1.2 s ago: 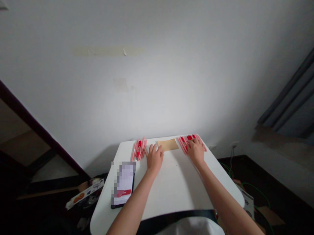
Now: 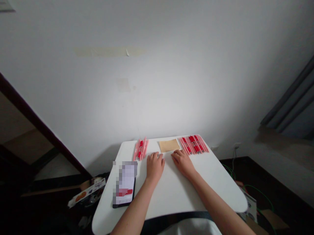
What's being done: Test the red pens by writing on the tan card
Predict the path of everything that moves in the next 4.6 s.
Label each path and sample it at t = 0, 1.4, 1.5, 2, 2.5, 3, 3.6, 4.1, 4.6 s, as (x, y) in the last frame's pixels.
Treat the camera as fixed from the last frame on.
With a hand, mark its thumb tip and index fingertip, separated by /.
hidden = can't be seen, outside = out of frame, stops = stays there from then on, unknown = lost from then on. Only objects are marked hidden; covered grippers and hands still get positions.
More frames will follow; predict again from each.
red pen barrel: (146, 149) (147, 144) (146, 143) (163, 145) (170, 154) stops
left hand: (163, 159)/(163, 156) (143, 149)/(143, 147) (144, 149)/(143, 146) (158, 151)/(159, 152) (162, 156)/(164, 155) (164, 156)/(164, 154) (163, 156)/(164, 157) stops
right hand: (174, 157)/(171, 156) (174, 157)/(171, 157) (174, 157)/(171, 157) (175, 156)/(172, 155) (179, 153)/(175, 149) (177, 153)/(175, 153) stops

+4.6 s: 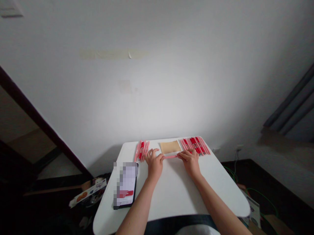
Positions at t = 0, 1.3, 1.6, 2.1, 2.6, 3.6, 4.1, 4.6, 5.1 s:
red pen barrel: (171, 157) (171, 155) (171, 155) (172, 155) (171, 155) (171, 155) (172, 155) (179, 153) (181, 152)
right hand: (179, 155)/(176, 155) (180, 155)/(177, 155) (179, 155)/(177, 155) (180, 155)/(177, 155) (180, 154)/(177, 155) (180, 154)/(177, 155) (180, 154)/(177, 154) (184, 152)/(181, 152) (186, 151)/(183, 151)

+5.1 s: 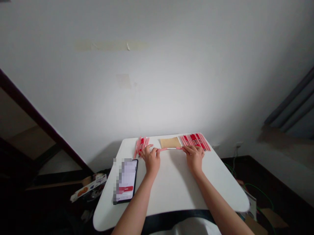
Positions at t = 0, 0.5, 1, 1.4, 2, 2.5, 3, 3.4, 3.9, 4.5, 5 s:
red pen barrel: (181, 148) (181, 148) (182, 149) (178, 151) (179, 151) (183, 149) (183, 149) (181, 149) (176, 153) (173, 154) (173, 153)
white pen refill: (172, 149) (171, 149) (173, 151) (171, 155) (171, 154) (163, 149) (156, 149) (157, 149) hidden hidden hidden
left hand: (158, 150)/(159, 152) (157, 150)/(158, 151) (166, 156)/(165, 154) (169, 157)/(168, 154) (167, 157)/(168, 157) (160, 154)/(161, 154) (157, 154)/(156, 153) (158, 154)/(156, 152) (166, 156)/(166, 155) stops
right hand: (185, 147)/(182, 148) (186, 147)/(183, 147) (186, 147)/(184, 147) (181, 150)/(178, 149) (182, 149)/(179, 149) (187, 147)/(183, 147) (186, 147)/(183, 148) (185, 148)/(182, 148) (179, 152)/(175, 152) (179, 153)/(172, 151) (178, 152)/(175, 151)

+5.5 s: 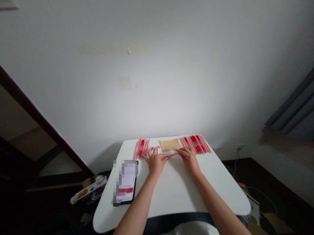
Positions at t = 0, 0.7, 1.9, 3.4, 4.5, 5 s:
right hand: (180, 152)/(175, 150) (179, 153)/(177, 153) (185, 151)/(181, 151) (181, 152)/(177, 151) (182, 151)/(179, 150) (184, 150)/(181, 150)

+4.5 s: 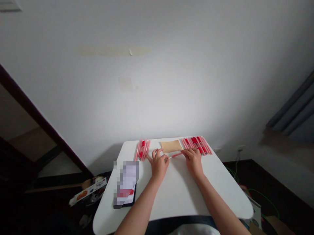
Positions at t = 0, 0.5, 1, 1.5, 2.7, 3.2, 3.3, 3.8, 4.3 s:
red pen barrel: (178, 155) (179, 153) (178, 155) (177, 157) (173, 160) stops
white pen refill: hidden hidden hidden hidden (158, 152) (158, 152) (158, 152) (166, 153) (171, 155)
left hand: (167, 159)/(168, 160) (167, 159)/(168, 159) (167, 159)/(167, 159) (165, 157)/(165, 156) (159, 157)/(157, 157) (158, 157)/(157, 158) (158, 157)/(157, 158) (164, 156)/(162, 157) (170, 160)/(169, 160)
right hand: (183, 152)/(180, 152) (185, 152)/(182, 151) (185, 153)/(182, 153) (184, 155)/(179, 155) (174, 159)/(171, 154) (179, 158)/(177, 158) (179, 158)/(177, 158) (180, 156)/(177, 151) (177, 159)/(174, 155)

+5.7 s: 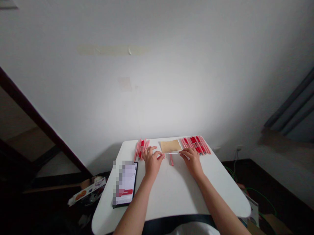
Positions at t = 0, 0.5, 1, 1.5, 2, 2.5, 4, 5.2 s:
left hand: (163, 156)/(162, 156) (155, 154)/(154, 156) (153, 155)/(153, 156) (156, 155)/(154, 155) (164, 157)/(164, 154) (162, 155)/(163, 154) (156, 158)/(156, 157) (163, 156)/(164, 156)

